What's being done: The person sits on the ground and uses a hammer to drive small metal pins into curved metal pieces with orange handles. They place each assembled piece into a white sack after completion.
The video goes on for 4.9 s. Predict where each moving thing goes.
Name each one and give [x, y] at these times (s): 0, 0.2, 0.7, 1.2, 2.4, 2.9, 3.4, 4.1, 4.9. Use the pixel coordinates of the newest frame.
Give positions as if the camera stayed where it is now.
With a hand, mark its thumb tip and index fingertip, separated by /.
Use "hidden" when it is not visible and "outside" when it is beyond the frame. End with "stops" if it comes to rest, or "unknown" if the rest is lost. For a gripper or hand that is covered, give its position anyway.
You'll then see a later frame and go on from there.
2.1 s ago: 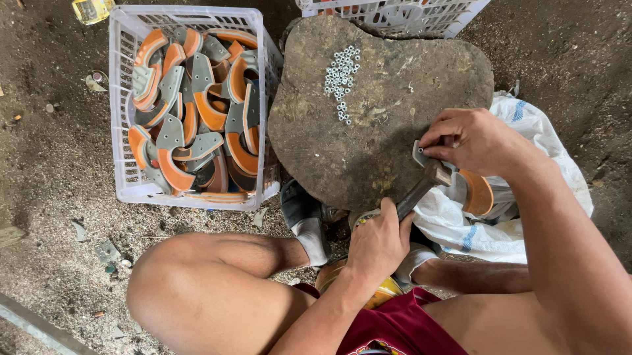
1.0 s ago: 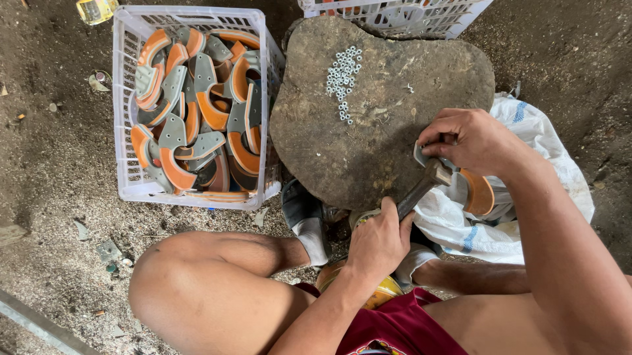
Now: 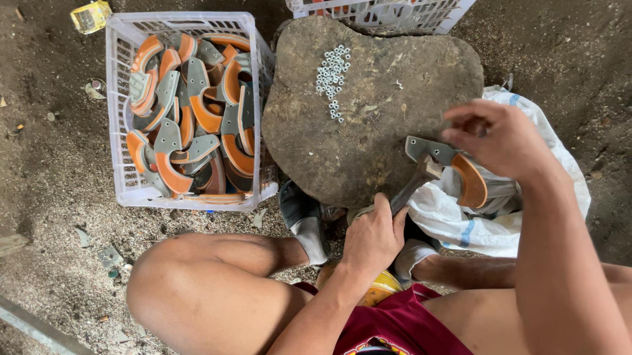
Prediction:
hammer with dark handle: [413, 185] [411, 185] [426, 167] [418, 178] [378, 170] [375, 165] [374, 166] [387, 170] [404, 170]
curved metal piece with orange handle: hidden hidden hidden hidden hidden hidden [478, 148] [450, 139] [444, 148]
left hand: [405, 210]/[386, 211] [406, 209]/[386, 208] [422, 219]/[405, 210] [415, 225]/[404, 212] [383, 194]/[370, 199] [381, 189]/[371, 195] [381, 189]/[370, 195] [386, 196]/[371, 202] [400, 196]/[380, 199]
right hand: [449, 138]/[451, 123] [451, 159]/[463, 160] [451, 156]/[453, 169] [449, 158]/[452, 169] [519, 5]/[508, 3] [478, 153]/[477, 150] [474, 147]/[479, 151] [444, 142]/[454, 125] [371, 97]/[362, 88]

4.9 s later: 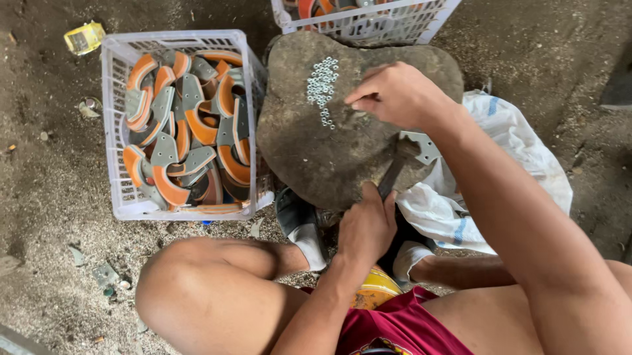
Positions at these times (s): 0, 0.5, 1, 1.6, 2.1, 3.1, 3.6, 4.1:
hammer with dark handle: [394, 171] [393, 171] [390, 168] [389, 169] [388, 169] [384, 169] [390, 172] [433, 160]
left hand: [392, 195]/[373, 199] [390, 193]/[373, 199] [388, 194]/[366, 195] [389, 193]/[369, 197] [389, 193]/[370, 198] [387, 193]/[369, 197] [394, 195]/[376, 198] [425, 188]/[408, 186]
right hand: [360, 103]/[351, 95] [338, 96]/[332, 91] [434, 147]/[433, 137] [437, 151]/[430, 141] [434, 150]/[431, 141] [435, 156]/[438, 136] [442, 157]/[437, 158] [443, 153]/[440, 153]

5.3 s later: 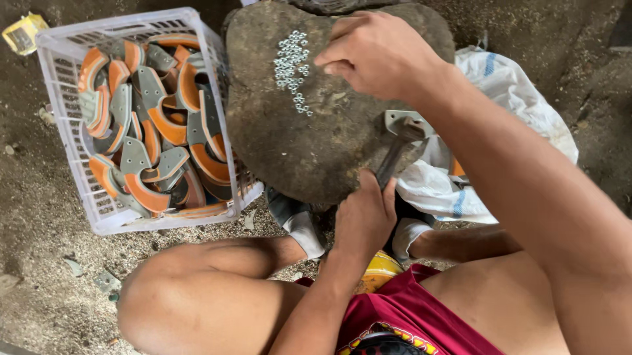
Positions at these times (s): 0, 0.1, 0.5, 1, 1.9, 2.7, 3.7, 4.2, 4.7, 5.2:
hammer with dark handle: [394, 155] [394, 156] [393, 152] [389, 153] [386, 154] [386, 153] [420, 200] [385, 160] stops
curved metal piece with orange handle: [428, 128] [428, 128] [428, 128] [421, 126] [427, 129] [435, 129] [459, 135] [453, 132] [392, 127] [392, 127]
left hand: [392, 181]/[372, 187] [391, 180]/[371, 186] [389, 179]/[370, 186] [389, 182]/[368, 184] [389, 181]/[367, 183] [389, 181]/[368, 186] [424, 227]/[396, 205] [386, 188]/[365, 188] [385, 187]/[364, 195] [381, 188]/[363, 194]
right hand: [333, 68]/[322, 61] [316, 68]/[304, 64] [319, 59]/[321, 60] [422, 143]/[421, 136] [419, 147]/[416, 136] [436, 133]/[440, 124] [438, 138]/[437, 143] [436, 131]/[443, 126] [303, 73]/[301, 62] [354, 83]/[354, 84]

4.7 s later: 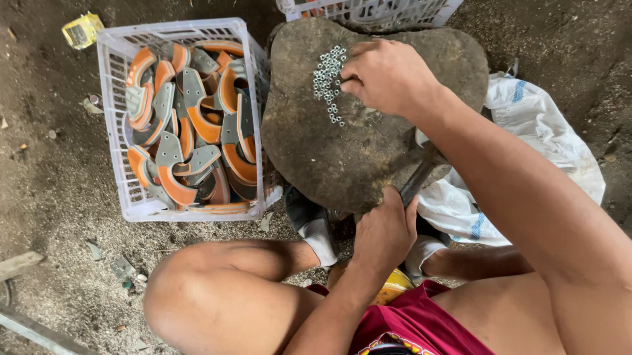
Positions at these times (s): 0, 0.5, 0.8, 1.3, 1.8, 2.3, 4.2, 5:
hammer with dark handle: [419, 176] [417, 177] [419, 176] [420, 175] [416, 175] [447, 159] [381, 163] [384, 167]
curved metal piece with orange handle: [434, 145] [434, 145] [466, 152] [471, 152] [478, 152] [523, 158] hidden hidden
white woven sack with blue stripe: [513, 163] [513, 163] [513, 163] [513, 163] [513, 163] [513, 163] [513, 163] [531, 147]
left hand: [415, 200]/[394, 207] [412, 201]/[392, 206] [414, 202]/[392, 202] [413, 203]/[391, 202] [412, 201]/[388, 198] [439, 209]/[417, 202] [386, 189]/[373, 199] [389, 187]/[378, 195]
right hand: [346, 88]/[345, 78] [394, 100]/[393, 101] [432, 133]/[430, 125] [437, 135]/[424, 128] [463, 147]/[472, 137] [464, 156]/[470, 153] [524, 29]/[512, 48] [609, 91]/[580, 89]

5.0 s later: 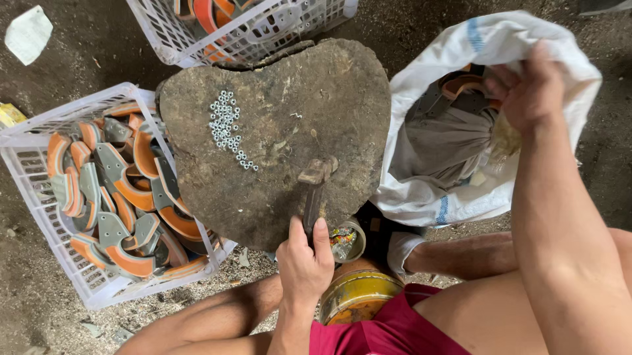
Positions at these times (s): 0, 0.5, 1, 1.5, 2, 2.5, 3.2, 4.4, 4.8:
hammer with dark handle: [314, 197] [317, 201] [317, 199] [313, 198] [309, 214] [316, 213] stops
curved metal piece with orange handle: hidden hidden hidden [441, 162] [382, 171] [368, 177] [377, 182] [364, 187] [364, 188]
white woven sack with blue stripe: [479, 120] [492, 133] [472, 138] stops
left hand: [321, 220]/[316, 227] [326, 219]/[319, 228] [326, 220]/[319, 230] [319, 225]/[311, 234] [317, 246]/[306, 249] [318, 242]/[310, 244] [320, 242]/[310, 244] stops
right hand: [542, 47]/[516, 46] [513, 102]/[532, 83] [469, 125]/[494, 99] [434, 159]/[454, 160] [396, 170]/[397, 162] [380, 182]/[391, 173] [391, 189]/[401, 179] [339, 167]/[337, 152] [358, 182]/[352, 168]

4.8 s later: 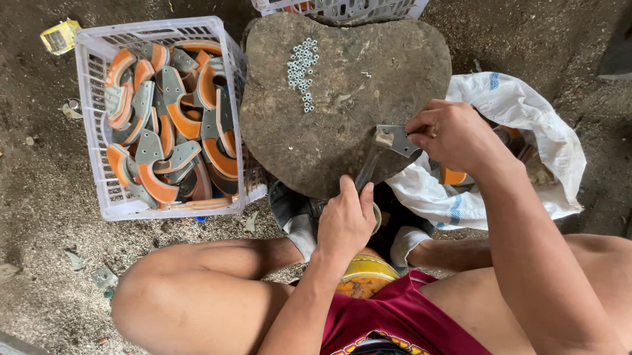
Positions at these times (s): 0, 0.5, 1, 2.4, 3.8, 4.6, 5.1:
hammer with dark handle: [371, 160] [372, 159] [370, 161] [403, 153] [386, 163] [380, 173] [385, 166]
left hand: [371, 186]/[353, 192] [371, 184]/[353, 189] [371, 186]/[353, 190] [404, 188]/[389, 184] [387, 187]/[368, 191] stops
right hand: [414, 141]/[411, 128] [416, 142]/[410, 130] [436, 139]/[442, 120] [441, 145]/[443, 149] [441, 153]/[444, 152] [316, 113]/[327, 109] [432, 154]/[432, 143]

